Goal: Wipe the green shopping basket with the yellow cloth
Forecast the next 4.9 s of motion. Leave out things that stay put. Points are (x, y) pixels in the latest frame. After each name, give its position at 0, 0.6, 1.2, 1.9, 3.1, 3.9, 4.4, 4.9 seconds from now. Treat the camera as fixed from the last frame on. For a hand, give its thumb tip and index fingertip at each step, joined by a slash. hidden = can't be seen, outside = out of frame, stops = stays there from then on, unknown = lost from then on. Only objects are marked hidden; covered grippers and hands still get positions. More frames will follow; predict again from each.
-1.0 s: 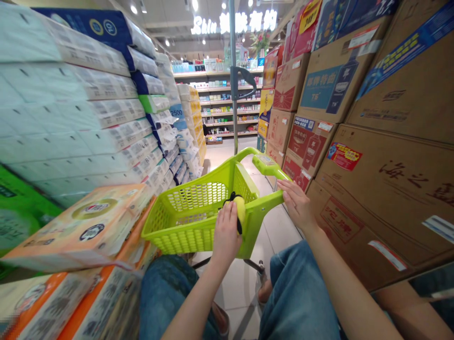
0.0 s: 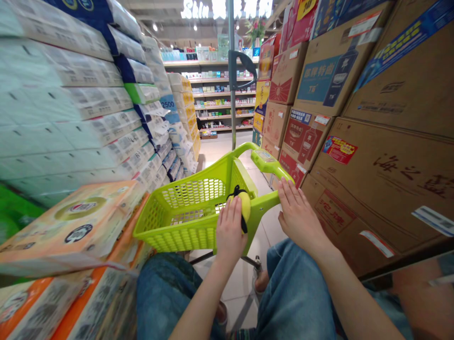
yellow cloth with black trim: (242, 205) (268, 191) (218, 213) (268, 198) (267, 200) (247, 209) (253, 208) (213, 218)
left hand: (237, 231)/(240, 200) (273, 216)/(272, 188) (217, 239)/(219, 209) (267, 217)/(271, 194) (265, 222)/(270, 196) (247, 236)/(251, 203) (251, 230)/(257, 207) (217, 244)/(213, 215)
right hand: (283, 209)/(277, 182) (284, 211)/(278, 184) (286, 214)/(277, 185) (285, 219)/(278, 188) (284, 221)/(278, 190) stops

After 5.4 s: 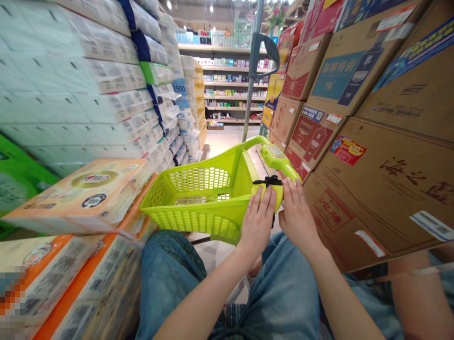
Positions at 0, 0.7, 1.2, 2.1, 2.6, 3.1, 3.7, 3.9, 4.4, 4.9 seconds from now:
yellow cloth with black trim: (268, 192) (217, 205) (270, 188) (217, 205) (271, 190) (255, 198) (254, 198) (271, 192) (256, 201) (251, 206)
left hand: (264, 214)/(274, 192) (215, 229)/(217, 201) (276, 208)/(281, 188) (214, 229)/(218, 203) (275, 212)/(280, 192) (255, 219)/(263, 200) (252, 221)/(263, 201) (276, 214)/(282, 194) (254, 221)/(264, 204) (248, 225)/(260, 211)

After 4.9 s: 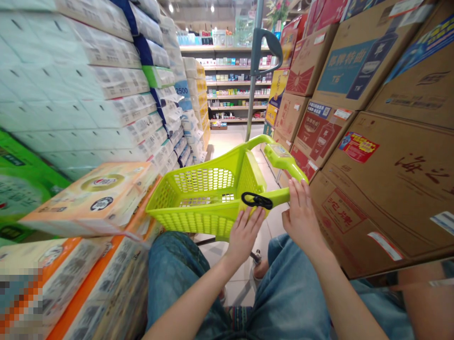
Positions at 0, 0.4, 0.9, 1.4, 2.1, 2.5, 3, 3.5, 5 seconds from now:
green shopping cart: (223, 192) (221, 192) (221, 192) (220, 193) (219, 194) (218, 193) (219, 193) (226, 188) (233, 175)
yellow cloth with black trim: (255, 207) (272, 203) (242, 208) (265, 200) (274, 192) (235, 204) (263, 193) (285, 179) (207, 173)
left hand: (252, 226)/(264, 212) (270, 224)/(280, 209) (237, 229)/(249, 209) (264, 222)/(274, 204) (277, 217)/(286, 197) (233, 226)/(241, 205) (263, 225)/(274, 195) (287, 201)/(292, 174) (216, 190)/(220, 172)
right hand: (289, 208)/(290, 180) (289, 209)/(289, 180) (289, 209)/(292, 180) (290, 209)/(292, 179) (289, 206)/(293, 179) (291, 210)/(291, 179) (289, 208)/(292, 179) (297, 189)/(294, 171) (240, 200)/(235, 176)

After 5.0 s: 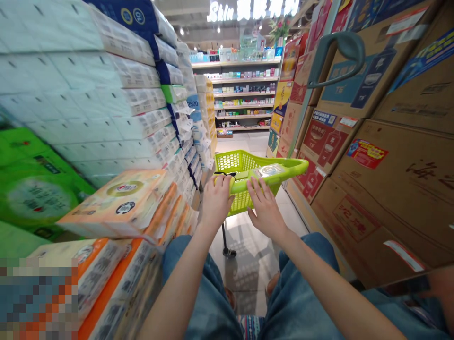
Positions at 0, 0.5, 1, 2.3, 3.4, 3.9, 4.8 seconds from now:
green shopping cart: (245, 181) (245, 182) (241, 186) (242, 187) (233, 190) (236, 178) (224, 184)
yellow cloth with black trim: (221, 179) (213, 180) (210, 190) (256, 267) (271, 186) (270, 177) (256, 181)
left hand: (230, 196)/(233, 179) (220, 195)/(224, 184) (213, 202)/(217, 189) (252, 249)/(245, 231) (198, 205)/(196, 203) (247, 205)/(249, 192) (233, 213)/(235, 198)

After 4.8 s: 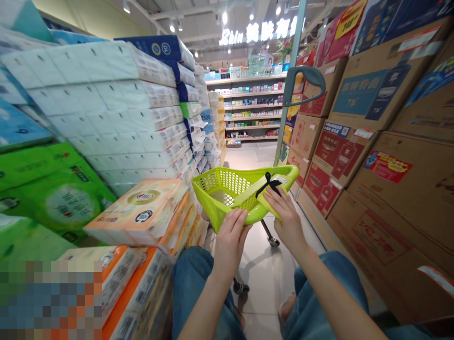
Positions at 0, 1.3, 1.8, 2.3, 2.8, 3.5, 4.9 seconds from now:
yellow cloth with black trim: (271, 194) (271, 188) (269, 196) (253, 207) (268, 196) (271, 195) (262, 199)
left hand: (248, 226)/(251, 211) (237, 225)/(239, 210) (238, 224)/(240, 209) (236, 224)/(238, 210) (235, 226)/(236, 211) (235, 226)/(237, 211) (232, 227)/(232, 210)
right hand: (281, 213)/(263, 192) (276, 215)/(260, 191) (274, 220)/(259, 194) (265, 228)/(248, 203) (274, 221)/(259, 193) (273, 222)/(262, 192) (269, 225)/(251, 197)

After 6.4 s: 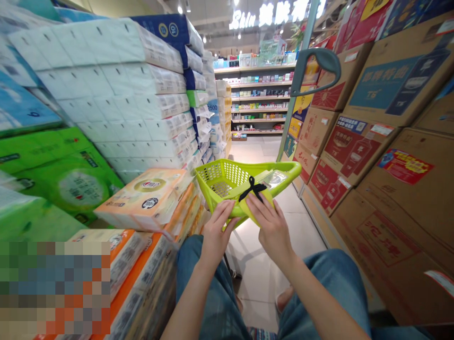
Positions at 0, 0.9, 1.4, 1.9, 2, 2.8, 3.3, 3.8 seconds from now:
yellow cloth with black trim: (255, 200) (264, 196) (281, 185) (264, 196) (276, 187) (281, 189) (281, 186) (265, 194)
right hand: (264, 220)/(246, 199) (270, 220)/(254, 194) (285, 209)/(271, 183) (271, 219)/(254, 196) (281, 211)/(267, 187) (281, 214)/(272, 185) (283, 210)/(270, 184) (273, 217)/(254, 195)

